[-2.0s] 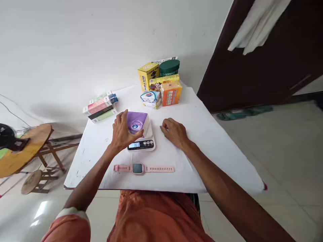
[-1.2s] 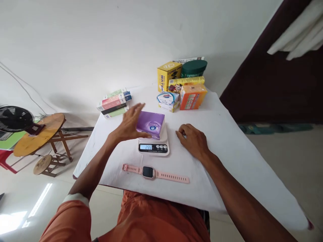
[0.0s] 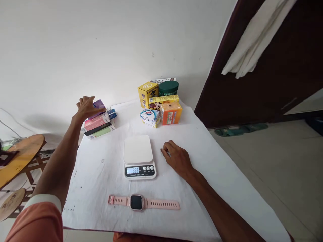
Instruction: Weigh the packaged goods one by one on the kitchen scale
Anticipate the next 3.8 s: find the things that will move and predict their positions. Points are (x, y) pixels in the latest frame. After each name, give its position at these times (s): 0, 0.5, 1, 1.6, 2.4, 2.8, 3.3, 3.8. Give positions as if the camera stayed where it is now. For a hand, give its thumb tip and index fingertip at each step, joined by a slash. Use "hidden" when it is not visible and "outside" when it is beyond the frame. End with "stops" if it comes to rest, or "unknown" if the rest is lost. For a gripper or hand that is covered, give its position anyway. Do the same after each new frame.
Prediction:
purple tissue pack: (97, 108) (92, 112) stops
white and blue soap box: (149, 116) (152, 115) (142, 119) (135, 153) (133, 154) (77, 140) (99, 141) (96, 144)
left hand: (106, 109)/(96, 99) (151, 124)/(151, 109) (142, 124)/(138, 117) (135, 157)/(131, 141) (139, 159)/(135, 147) (87, 140)/(82, 133) (103, 143)/(101, 137) (125, 131)/(123, 121)

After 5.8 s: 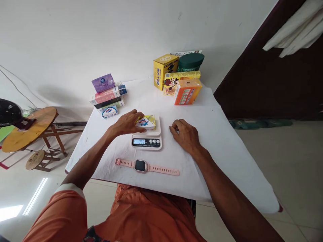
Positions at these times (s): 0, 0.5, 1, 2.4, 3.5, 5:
white and yellow soap box: (146, 122) (144, 123) (147, 121) (123, 108) stops
orange wrapped pack: (187, 92) (187, 92) (187, 92) (189, 90) (157, 107) (145, 116)
left hand: (145, 131)/(144, 119) (130, 107)/(124, 93) (148, 130)/(149, 119) (198, 94)/(191, 77) (160, 109)/(156, 94) (147, 122)/(144, 106)

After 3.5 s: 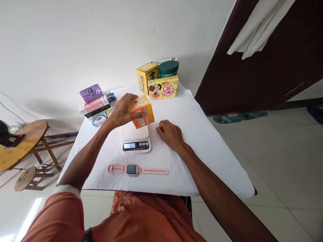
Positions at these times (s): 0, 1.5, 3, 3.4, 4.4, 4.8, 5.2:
orange wrapped pack: (142, 112) (131, 121) (95, 126) stops
flat yellow snack box: (163, 88) (163, 88) (158, 92) (157, 95) (122, 128) (122, 128) (127, 121)
left hand: (144, 114)/(139, 100) (134, 127)/(130, 112) (98, 126)/(93, 115) (114, 135)/(117, 131) (114, 136)/(117, 132) (114, 136)/(117, 132) (116, 137)/(118, 135)
right hand: (159, 127)/(159, 130) (157, 130)/(161, 133) (163, 95)/(165, 84) (158, 96)/(162, 88) (125, 126)/(126, 109) (119, 119)/(122, 103) (130, 121)/(131, 112)

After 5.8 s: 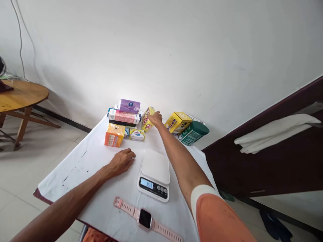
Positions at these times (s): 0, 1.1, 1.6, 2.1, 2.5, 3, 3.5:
yellow WATER box: (177, 123) (176, 122) (176, 127) (170, 155) (170, 158) (168, 157) (159, 141)
left hand: (132, 159)/(135, 159) (133, 158)/(135, 159) (133, 160)/(135, 160) (132, 158)/(134, 159) (131, 158)/(134, 159) (131, 160)/(134, 160) (130, 162)/(129, 164)
right hand: (146, 114)/(154, 112) (175, 121)/(187, 116) (175, 124)/(190, 114) (170, 160)/(179, 132) (177, 164)/(185, 132) (171, 163)/(182, 131) (161, 148)/(170, 125)

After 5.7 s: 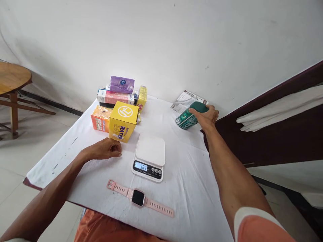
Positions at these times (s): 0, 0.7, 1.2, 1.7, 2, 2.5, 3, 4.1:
green lidded tub: (191, 116) (167, 137) (162, 139) (165, 139) (165, 139) (169, 140) (140, 158) (91, 129)
left hand: (120, 155)/(117, 156) (120, 155)/(117, 155) (121, 154)/(117, 154) (125, 160)/(119, 157) (146, 156)/(140, 154) (181, 154)/(175, 115) (160, 176)/(141, 128) (106, 135)/(80, 108)
right hand: (189, 111)/(204, 106) (163, 144)/(173, 117) (158, 146)/(168, 120) (186, 147)/(175, 148) (189, 151)/(176, 151) (179, 150)/(172, 152) stops

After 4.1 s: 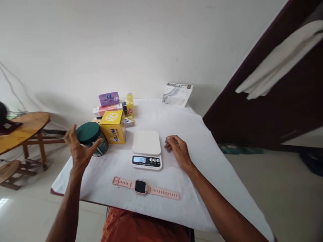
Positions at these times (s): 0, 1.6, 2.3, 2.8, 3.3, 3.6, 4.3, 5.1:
white Super Meal box: (177, 95) hidden (150, 131) (150, 131) (150, 131) (150, 131) (150, 131) hidden
left hand: (101, 139)/(76, 123) (127, 151)/(128, 148) (124, 152)/(126, 153) (125, 152)/(127, 153) (126, 152)/(127, 154) (127, 152)/(130, 153) (128, 150)/(132, 150) (127, 154)/(129, 156)

